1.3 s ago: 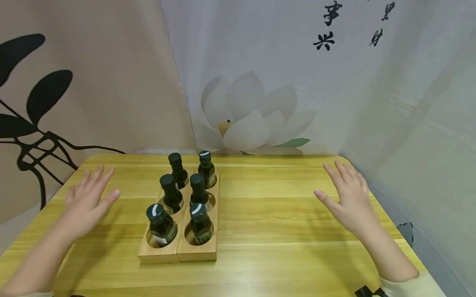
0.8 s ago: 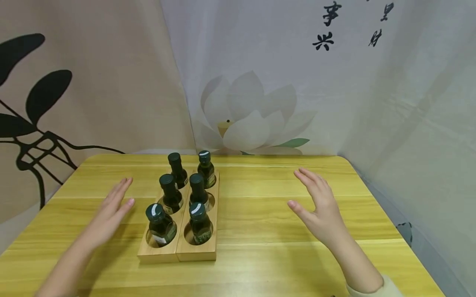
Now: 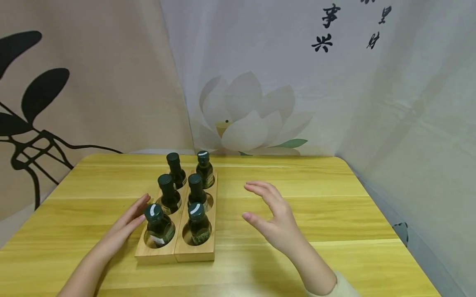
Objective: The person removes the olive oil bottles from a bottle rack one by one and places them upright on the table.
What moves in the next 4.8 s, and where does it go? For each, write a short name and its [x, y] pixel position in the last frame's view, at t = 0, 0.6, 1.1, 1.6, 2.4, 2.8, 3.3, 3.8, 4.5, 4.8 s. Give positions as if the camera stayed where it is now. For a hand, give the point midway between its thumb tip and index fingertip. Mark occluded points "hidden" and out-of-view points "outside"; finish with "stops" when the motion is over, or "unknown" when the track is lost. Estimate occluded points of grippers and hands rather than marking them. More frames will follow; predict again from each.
dark olive oil bottle with white-marked cap: [199, 224] [199, 224] [199, 224] [198, 225] [199, 223] [205, 217] [223, 207] [233, 190] [236, 169] [236, 165]
left hand: [143, 204] [145, 211] [145, 214] stops
right hand: [238, 200] [204, 205] [192, 209] [189, 211] [192, 210] [202, 200] [219, 190] [230, 173] [232, 152] [231, 147]

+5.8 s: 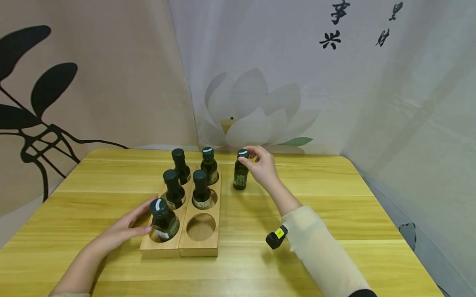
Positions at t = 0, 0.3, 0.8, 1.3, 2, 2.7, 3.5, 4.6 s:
round olive oil bottle with cream label: [202, 189] [202, 189] [202, 189] [202, 189] [202, 189] [200, 190] [207, 184] [247, 177]
right hand: [236, 154] [236, 156] [236, 152] [218, 164] [195, 178] [193, 177] [201, 166] [243, 158]

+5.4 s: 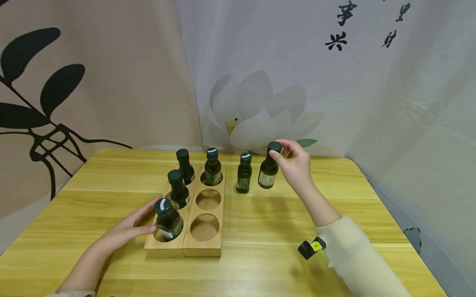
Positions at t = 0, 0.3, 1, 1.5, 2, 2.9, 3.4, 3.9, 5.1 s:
round olive oil bottle with cream label: [269, 167] [271, 163] [269, 172] [266, 177] stops
right hand: [268, 148] [269, 144] [267, 155] [265, 161] [266, 156] [219, 155] [208, 154] [207, 151] [206, 142]

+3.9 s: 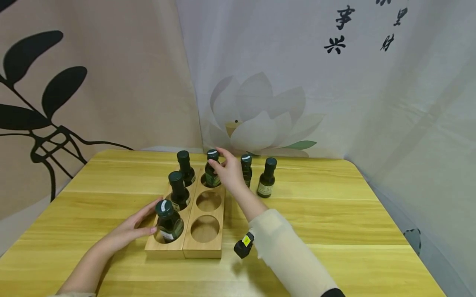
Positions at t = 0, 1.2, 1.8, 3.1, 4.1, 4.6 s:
square olive oil bottle with yellow-green label: [213, 168] [212, 161] [231, 166] [290, 172] [292, 176] [291, 178]
right hand: [208, 153] [207, 143] [226, 147] [291, 152] [293, 158] [292, 161]

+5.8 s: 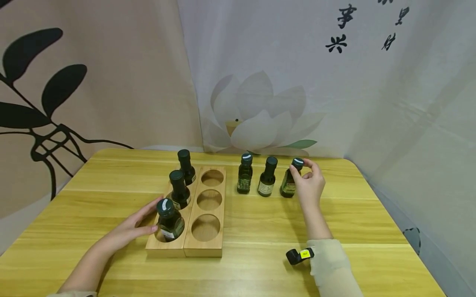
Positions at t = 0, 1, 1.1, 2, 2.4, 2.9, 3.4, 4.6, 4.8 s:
square olive oil bottle with white side label: [170, 219] [170, 219] [170, 219] [170, 219] [169, 221] [169, 220] [171, 214] [224, 183] [233, 179]
right hand: [292, 162] [233, 171] [218, 178] [161, 207] [160, 207] [159, 206] [163, 200] [219, 165] [229, 161]

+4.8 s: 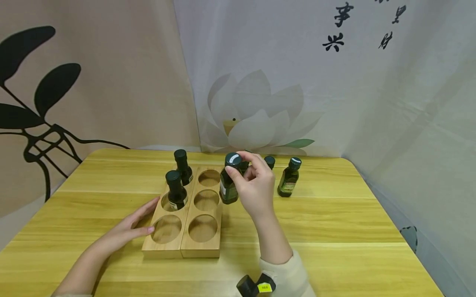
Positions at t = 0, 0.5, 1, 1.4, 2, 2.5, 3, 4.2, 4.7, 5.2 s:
square olive oil bottle with white side label: [231, 179] [243, 176] [243, 185] [241, 188] stops
right hand: [226, 161] [240, 158] [241, 166] [239, 170] [238, 174] [239, 175] [243, 169] [168, 179] stops

